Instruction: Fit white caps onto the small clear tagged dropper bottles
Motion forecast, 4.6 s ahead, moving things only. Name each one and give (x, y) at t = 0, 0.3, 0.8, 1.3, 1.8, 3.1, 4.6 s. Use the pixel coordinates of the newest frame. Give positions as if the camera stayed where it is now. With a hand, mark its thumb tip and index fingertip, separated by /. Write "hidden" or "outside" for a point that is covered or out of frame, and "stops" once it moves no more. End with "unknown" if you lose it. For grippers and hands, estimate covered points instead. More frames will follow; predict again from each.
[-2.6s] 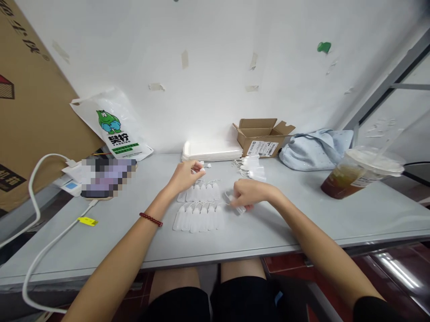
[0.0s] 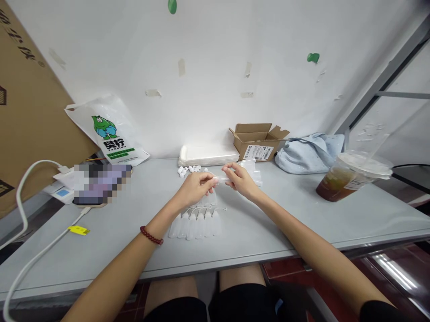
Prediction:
small clear dropper bottle: (222, 180) (221, 178) (220, 173) (221, 175) (232, 163) (256, 157) hidden
small clear dropper bottle: (213, 197) (213, 197) (213, 197) (213, 197) (213, 197) (213, 197) (210, 181)
small white cap: (216, 179) (215, 177) (214, 173) (215, 175) (225, 163) hidden hidden
left hand: (221, 180)/(218, 187) (220, 175)/(217, 187) (218, 173)/(213, 182) (217, 174)/(214, 186) (198, 171)/(201, 171) (183, 178)/(187, 176) (209, 174)/(207, 173)
right hand: (222, 167)/(225, 172) (222, 166)/(225, 171) (222, 169)/(223, 176) (222, 171)/(223, 176) (234, 162)/(234, 164) (257, 156)/(254, 153) (212, 184)/(214, 189)

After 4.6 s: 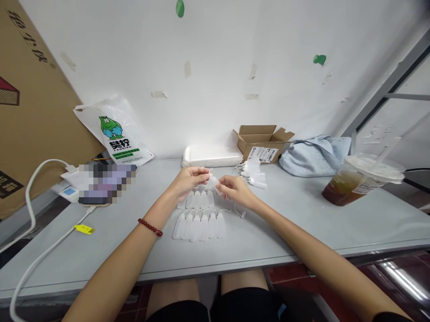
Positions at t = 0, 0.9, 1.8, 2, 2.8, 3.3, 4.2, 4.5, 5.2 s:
small clear dropper bottle: (215, 182) (221, 179) (221, 183) (226, 180) (227, 180) (222, 177) (226, 178) (227, 176) (228, 180)
small white cap: (209, 176) (212, 178) (214, 182) (219, 180) (219, 178) (216, 177) (218, 177) (219, 176) (222, 180)
left hand: (214, 175)/(211, 174) (220, 174)/(216, 179) (225, 177)/(214, 190) (226, 179)/(219, 187) (222, 181)/(222, 181) (218, 172)/(215, 185) (217, 179)/(220, 185) (223, 179)/(220, 187) (224, 182)/(216, 194)
right hand: (216, 185)/(218, 190) (224, 170)/(225, 175) (224, 172)/(226, 178) (225, 171)/(226, 176) (226, 168)/(227, 175) (225, 172)/(224, 174) (226, 171)/(236, 181) (228, 168)/(238, 179) (225, 173)/(238, 181)

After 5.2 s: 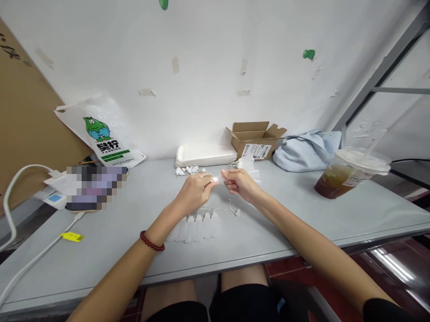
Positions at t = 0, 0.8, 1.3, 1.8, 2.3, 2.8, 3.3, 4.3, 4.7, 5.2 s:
small clear dropper bottle: (221, 179) (248, 165) (248, 170) (246, 169) hidden hidden hidden hidden hidden hidden
small clear dropper bottle: (208, 226) (208, 226) (208, 226) (208, 226) (208, 226) (210, 211) (213, 196) (215, 182) (215, 174) (215, 174)
white cap with thin tether: (237, 212) (237, 212) (237, 212) (237, 212) (238, 212) (229, 194) (216, 183) hidden hidden hidden
small white cap: (215, 180) (240, 165) (240, 169) hidden hidden hidden hidden hidden hidden hidden
left hand: (216, 182)/(209, 194) (206, 179)/(209, 184) (201, 176)/(205, 178) (201, 176)/(204, 180) (207, 228)/(206, 213) (209, 242)/(206, 221) (212, 207)/(216, 195) (215, 188)/(220, 186) (215, 183)/(218, 171) (214, 184)/(220, 164)
right hand: (217, 172)/(231, 179) (253, 170)/(252, 167) (253, 178)/(252, 174) (249, 174)/(250, 166) (245, 218)/(239, 214) (230, 197)/(232, 196) (218, 185)/(218, 186) (219, 173)/(218, 176) (220, 171)/(216, 168) (211, 183)/(209, 162)

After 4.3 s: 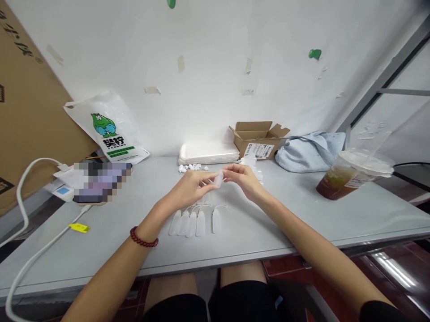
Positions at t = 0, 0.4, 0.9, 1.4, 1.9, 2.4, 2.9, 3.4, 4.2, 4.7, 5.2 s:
small clear dropper bottle: (218, 179) (218, 171) (219, 171) (219, 171) (227, 165) (224, 168) (217, 179) (225, 172) (238, 161) (227, 168) (216, 172)
small white cap: hidden hidden hidden hidden hidden hidden (204, 167) (204, 168) (173, 173) stops
left hand: (218, 185)/(223, 183) (217, 180)/(221, 168) (217, 181)/(223, 162) (220, 182)/(224, 166) (180, 170)/(185, 167) (182, 174)/(188, 174) (203, 164)/(203, 159) (203, 169)/(205, 168) (225, 178)/(228, 179) (218, 170)/(214, 172) (217, 169)/(213, 177)
right hand: (222, 171)/(221, 173) (223, 168)/(219, 166) (214, 180)/(212, 160) (216, 176)/(216, 167) (224, 169)/(225, 164) (222, 173)/(224, 168) (215, 183)/(215, 177) (225, 169)/(224, 168) (235, 163)/(236, 158) (226, 169)/(221, 166) (223, 175)/(213, 176)

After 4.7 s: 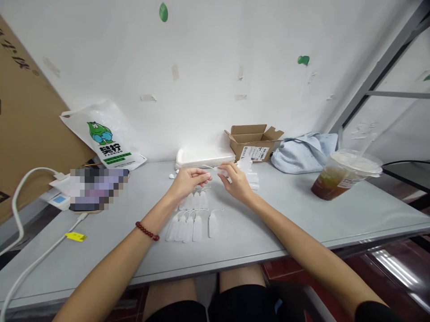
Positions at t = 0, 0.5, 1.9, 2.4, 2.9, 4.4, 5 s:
small clear dropper bottle: (222, 173) (212, 177) (214, 178) (214, 179) (215, 178) (225, 171) (245, 165)
left hand: (213, 175)/(210, 177) (212, 174)/(208, 182) (212, 174)/(208, 190) (212, 173)/(211, 187) (213, 178)/(212, 187) (202, 172)/(203, 177) (172, 181)/(175, 178)
right hand: (221, 173)/(217, 170) (219, 179)/(209, 180) (217, 179)/(213, 182) (217, 177)/(214, 179) (217, 179)/(214, 179) (221, 169)/(220, 174) (247, 165)/(244, 164)

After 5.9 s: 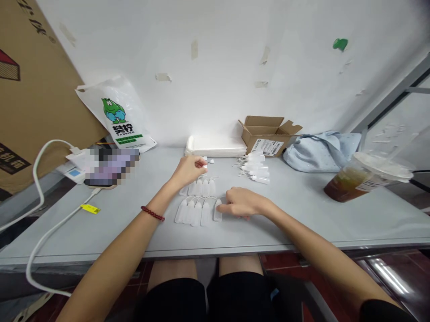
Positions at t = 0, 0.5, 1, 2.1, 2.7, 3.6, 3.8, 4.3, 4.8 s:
small clear dropper bottle: (218, 211) (227, 179) (223, 172) (228, 169) (229, 162) (227, 162) (228, 164) (229, 162) (226, 172)
small white cap: (205, 166) (214, 168) (217, 164) hidden (205, 142) (205, 144) (208, 148) (215, 159) (222, 170)
left hand: (208, 169)/(207, 167) (219, 171)/(216, 168) (222, 166)/(216, 165) (226, 162)/(223, 171) (227, 162)/(224, 172) (227, 163)/(223, 173) (225, 159)/(215, 176) (231, 160)/(223, 175) (224, 173)/(216, 184)
right hand: (218, 209)/(237, 218) (226, 183)/(237, 192) (222, 176)/(230, 182) (226, 170)/(226, 167) (231, 169)/(227, 160) (230, 170)/(225, 162) (229, 170)/(225, 164) (231, 162)/(227, 164) (226, 163)/(233, 175)

